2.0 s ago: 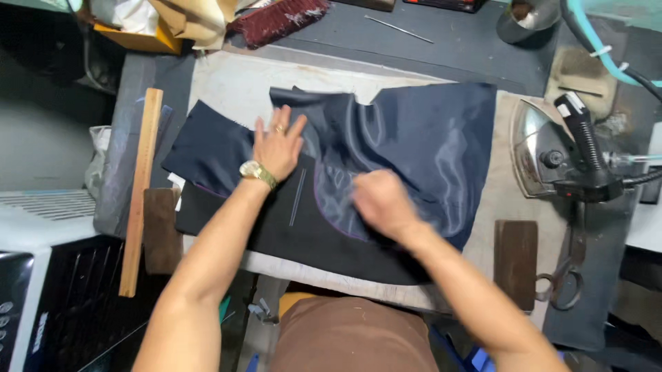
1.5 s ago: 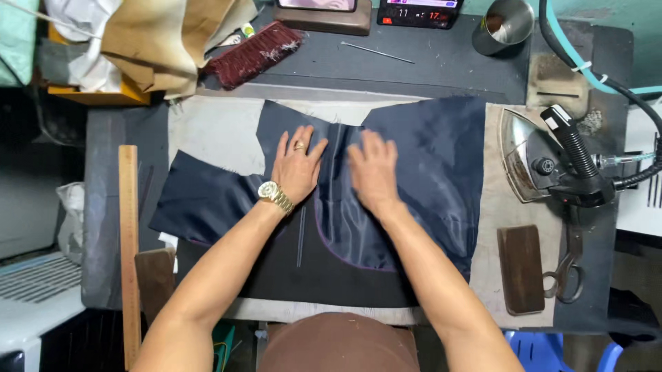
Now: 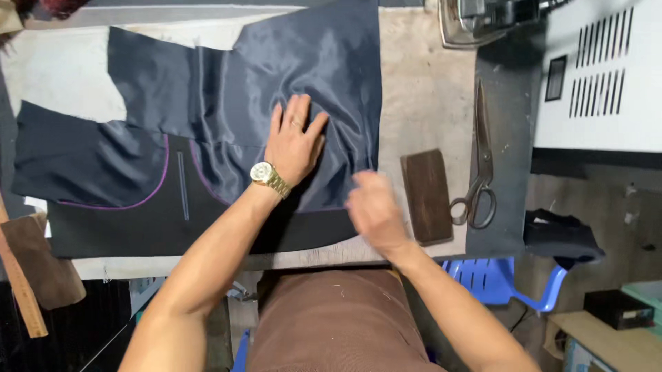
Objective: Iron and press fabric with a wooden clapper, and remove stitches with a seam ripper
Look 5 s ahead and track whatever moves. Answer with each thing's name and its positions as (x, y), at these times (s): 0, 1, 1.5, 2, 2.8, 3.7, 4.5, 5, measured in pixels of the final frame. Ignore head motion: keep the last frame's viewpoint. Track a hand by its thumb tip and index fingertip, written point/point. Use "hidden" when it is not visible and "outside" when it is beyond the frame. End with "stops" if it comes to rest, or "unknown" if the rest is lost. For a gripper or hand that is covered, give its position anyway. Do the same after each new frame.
brown wooden clapper: (43, 263) (43, 263) (43, 263) (43, 263) (43, 263) (14, 264) (64, 249) (64, 249)
left hand: (325, 140)/(330, 118) (273, 204)/(277, 189) (310, 216)/(318, 205) (317, 244)/(325, 231) (126, 224)/(113, 207) (40, 277)/outside (198, 199)/(194, 183) (213, 216)/(206, 191)
right hand: (351, 198)/(353, 190) (361, 223)/(367, 208) (378, 237)/(380, 229) (362, 235)/(362, 223) (299, 224)/(308, 209) (222, 231)/(226, 215) (234, 241)/(233, 231) (338, 208)/(341, 196)

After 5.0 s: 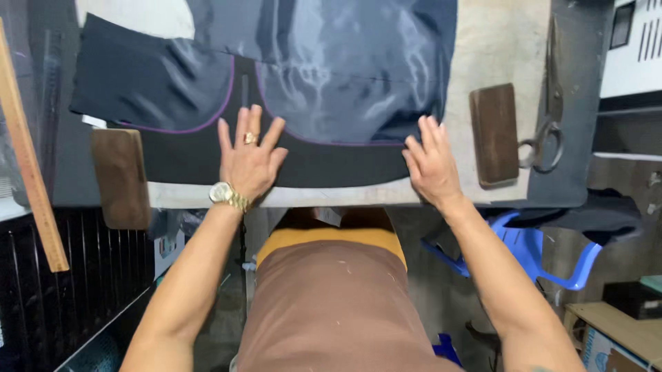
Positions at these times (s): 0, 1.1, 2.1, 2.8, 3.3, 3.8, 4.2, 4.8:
left hand: (285, 144)/(280, 116) (410, 165)/(428, 150) (414, 161)/(429, 146) (411, 162)/(431, 144) (405, 158)/(418, 139) outside outside outside
right hand: (408, 145)/(413, 131) (489, 153)/(498, 145) (466, 169)/(469, 158) (428, 181)/(430, 176) (465, 155)/(472, 145) (470, 100)/(482, 90) (478, 108)/(491, 97) (462, 118)/(469, 111)

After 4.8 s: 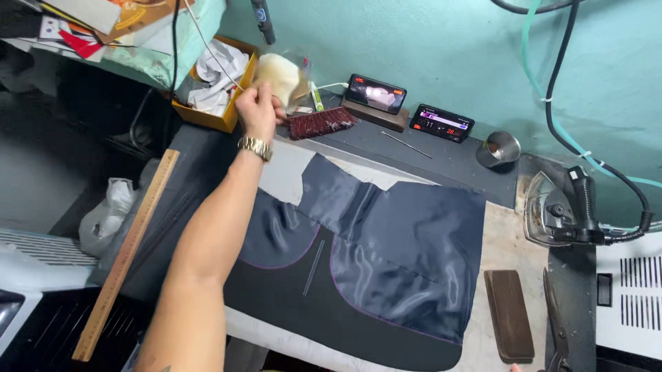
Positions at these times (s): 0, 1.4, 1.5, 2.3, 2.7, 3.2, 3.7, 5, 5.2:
scorched tan and white press cloth: (277, 81) outside outside outside (371, 350) (365, 338) (365, 347) (363, 333) (361, 329)
left hand: (265, 83)/(276, 103) outside outside (263, 368)/(267, 364) (302, 319)/(295, 319) (435, 360)/(453, 352) (431, 347)/(444, 343) (444, 363)/(465, 356) (443, 359)/(462, 355)
right hand: (489, 332)/(494, 327) outside outside outside (454, 348)/(463, 342) (453, 353)/(466, 350) (462, 358)/(469, 353) (460, 364)/(461, 356) (460, 366)/(466, 350)

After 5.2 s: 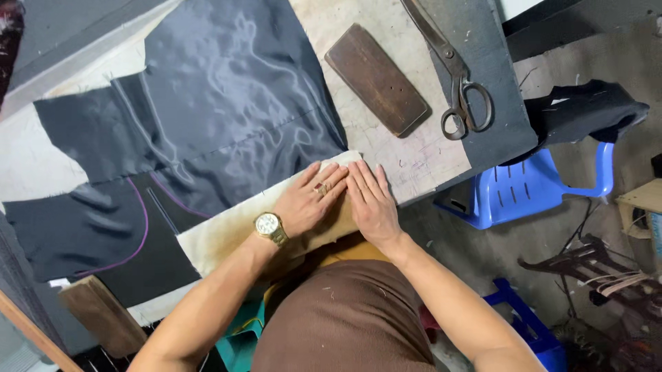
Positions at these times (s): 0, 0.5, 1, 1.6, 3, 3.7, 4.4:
dark brown wooden clapper: (378, 81) (378, 81) (378, 81) (378, 81) (251, 125) (119, 228) (119, 228)
scorched tan and white press cloth: (274, 220) (281, 227) stops
steam iron with teal hose: outside outside outside (357, 276) (325, 227) (306, 239) (304, 232)
left hand: (335, 199)/(349, 180) (326, 200)/(342, 181) (328, 195)/(341, 175) (325, 205)/(340, 181) (234, 168)/(238, 129) (217, 234)/(207, 218) (244, 235)/(226, 234)
right hand: (352, 192)/(348, 175) outside outside (387, 231)/(384, 259) (365, 184)/(353, 203) (355, 194)/(334, 219) (353, 199)/(338, 221)

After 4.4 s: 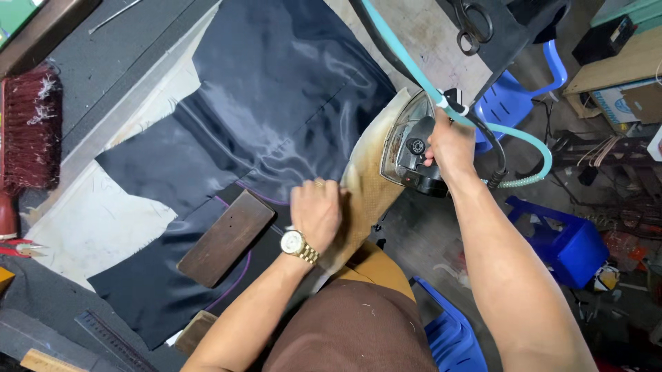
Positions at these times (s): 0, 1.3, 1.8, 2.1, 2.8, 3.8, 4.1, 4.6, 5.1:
scorched tan and white press cloth: (364, 186) (350, 200) (368, 192) stops
steam iron with teal hose: (419, 145) (406, 147) (409, 142) (408, 149) (410, 136) (400, 151) (403, 144) (406, 143) (422, 135)
left hand: (348, 189)/(331, 196) (302, 233)/(306, 214) (331, 205)/(329, 181) (327, 206)/(323, 178) (327, 205)/(323, 177) (328, 204)/(324, 177) (329, 205)/(325, 177) (313, 217)/(318, 200) (244, 261)/(227, 239)
right hand: (435, 110)/(425, 138) (432, 110)/(418, 132) (434, 105)/(418, 127) (428, 116)/(414, 139) (437, 95)/(430, 110) (416, 123)/(406, 135) (420, 108)/(408, 128) (421, 109)/(409, 129) (453, 81)/(443, 102)

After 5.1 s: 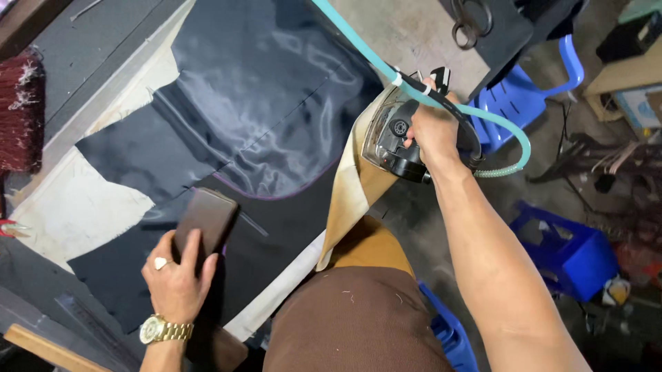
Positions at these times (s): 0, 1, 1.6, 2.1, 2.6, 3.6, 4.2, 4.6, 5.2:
dark brown wooden clapper: (199, 236) (389, 133) (384, 139) (380, 143) (380, 137) stops
scorched tan and white press cloth: (354, 184) (359, 182) (366, 180) (341, 197) stops
steam iron with teal hose: (403, 131) (443, 47) (443, 47) (443, 47) (446, 45) (363, 217) (322, 234) (324, 238) (342, 222)
left hand: (214, 253)/(195, 230) (375, 216)/(362, 213) (319, 233)/(316, 240) (301, 246)/(281, 235) (283, 257)/(255, 254) (269, 278)/(245, 263) (260, 285)/(238, 270) stops
right hand: (431, 75)/(423, 98) (398, 141)/(393, 131) (355, 224)/(344, 221) (359, 161)/(350, 158) (444, 22)/(454, 19) (373, 237)/(391, 223) (316, 268)/(331, 240) (321, 269)/(334, 240) (345, 259)/(355, 230)

